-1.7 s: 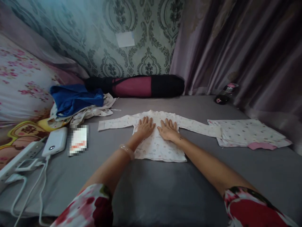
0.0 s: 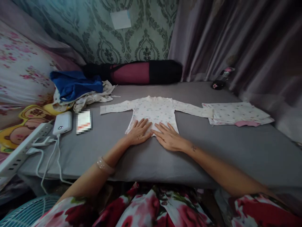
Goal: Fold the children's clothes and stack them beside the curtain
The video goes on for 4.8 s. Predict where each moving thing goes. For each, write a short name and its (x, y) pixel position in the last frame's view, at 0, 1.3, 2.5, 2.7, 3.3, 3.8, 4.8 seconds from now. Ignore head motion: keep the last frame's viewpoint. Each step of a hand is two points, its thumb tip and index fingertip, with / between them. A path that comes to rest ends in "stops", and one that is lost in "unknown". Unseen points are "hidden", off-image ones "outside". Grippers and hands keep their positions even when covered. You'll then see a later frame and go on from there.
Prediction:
left hand: (152, 133)/(152, 123) (174, 120)/(175, 114) (172, 108)/(172, 103) (174, 109)/(173, 102) (176, 111)/(174, 101) (150, 101)/(150, 102) (146, 104)/(147, 98)
right hand: (158, 138)/(152, 130) (206, 113)/(207, 112) (206, 85)/(202, 85) (208, 85)/(205, 85) (202, 83)/(199, 84) (180, 86)/(178, 88) (169, 100)/(168, 98)

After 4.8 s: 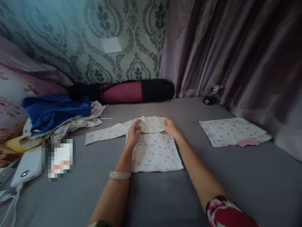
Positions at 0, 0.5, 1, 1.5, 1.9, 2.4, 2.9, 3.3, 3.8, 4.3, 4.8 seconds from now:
left hand: (140, 127)/(141, 119) (136, 129)/(139, 123) (136, 131)/(139, 123) (137, 130)/(137, 121) (145, 131)/(145, 126) (146, 131)/(145, 126) (146, 131)/(144, 126) (146, 131)/(145, 125) (138, 125)/(139, 123) (106, 126)/(108, 126) (96, 136)/(88, 139)
right hand: (165, 121)/(163, 118) (158, 128)/(161, 121) (159, 124)/(164, 118) (156, 123)/(160, 117) (148, 126)/(149, 120) (155, 122)/(158, 116) (157, 122)/(161, 117) (150, 124)/(153, 117) (148, 124)/(150, 117) (136, 126)/(139, 119) (131, 126)/(131, 125)

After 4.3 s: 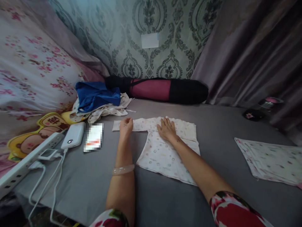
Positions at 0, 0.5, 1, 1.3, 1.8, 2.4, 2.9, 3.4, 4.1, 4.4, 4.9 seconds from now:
left hand: (132, 119)/(133, 119) (121, 126)/(115, 127) (121, 120)/(121, 121) (122, 111)/(120, 112) (143, 107)/(140, 108) (171, 125)/(172, 120) (166, 123)/(168, 119) (154, 129)/(156, 122) (166, 128)/(165, 122) (165, 130)/(166, 124) (164, 128)/(160, 122)
right hand: (158, 125)/(162, 119) (154, 125)/(153, 123) (151, 127)/(152, 122) (146, 128)/(151, 120) (165, 117)/(162, 119) (184, 125)/(175, 127) (179, 130)/(178, 125) (186, 129)/(183, 125) (193, 129)/(191, 125) (171, 131)/(170, 125) (175, 131)/(178, 125)

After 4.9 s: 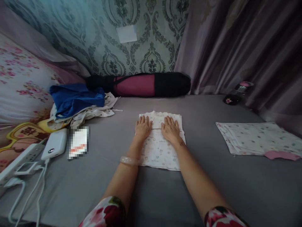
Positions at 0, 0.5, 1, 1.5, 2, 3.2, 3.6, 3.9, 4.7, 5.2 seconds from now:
left hand: (151, 122)/(147, 117) (148, 121)/(143, 117) (157, 125)/(156, 119) (151, 122)/(148, 117) (151, 122)/(147, 117) (147, 156)/(149, 142) (136, 154)/(139, 144) (131, 165)/(136, 157) (130, 162)/(133, 160) (131, 152)/(131, 153)
right hand: (162, 124)/(165, 118) (170, 122)/(174, 117) (159, 125)/(159, 119) (169, 122)/(174, 117) (170, 122)/(175, 118) (174, 157)/(168, 146) (186, 159)/(180, 147) (191, 173)/(184, 160) (192, 167)/(182, 163) (191, 154)/(185, 152)

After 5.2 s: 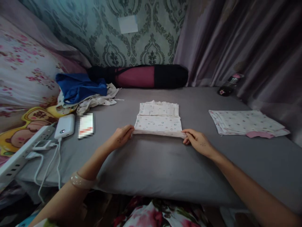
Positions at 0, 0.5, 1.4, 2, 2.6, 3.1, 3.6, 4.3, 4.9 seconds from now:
white patterned long-sleeved child's shirt: (159, 119) (159, 116) (160, 110) stops
left hand: (134, 131)/(134, 133) (138, 116)/(137, 117) (143, 103)/(142, 103) (141, 104)/(140, 106) (156, 109)/(156, 105) (154, 108)/(151, 104) (147, 107)/(143, 104) (152, 108)/(149, 105) (153, 108)/(150, 104)
right hand: (186, 133)/(181, 133) (182, 121)/(181, 120) (178, 103)/(178, 104) (179, 106)/(180, 107) (157, 109)/(156, 104) (161, 109)/(165, 103) (169, 108)/(174, 104) (166, 108)/(169, 103) (164, 107)/(166, 102)

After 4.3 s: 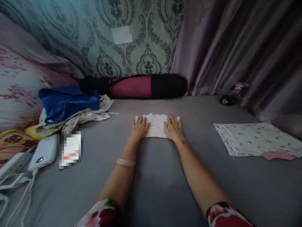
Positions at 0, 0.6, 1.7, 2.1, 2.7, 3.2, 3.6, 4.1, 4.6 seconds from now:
left hand: (149, 124)/(146, 119) (150, 123)/(147, 118) (156, 126)/(156, 120) (153, 124)/(154, 119) (136, 121)/(137, 119) (134, 120)/(136, 118) (129, 117)/(131, 118) (127, 117)/(128, 118) (132, 117)/(132, 117)
right hand: (165, 122)/(168, 116) (163, 122)/(165, 115) (158, 125)/(158, 119) (158, 125)/(158, 119) (150, 124)/(153, 117) (144, 123)/(146, 117) (144, 123)/(146, 117) (135, 124)/(137, 117) (139, 123)/(140, 117)

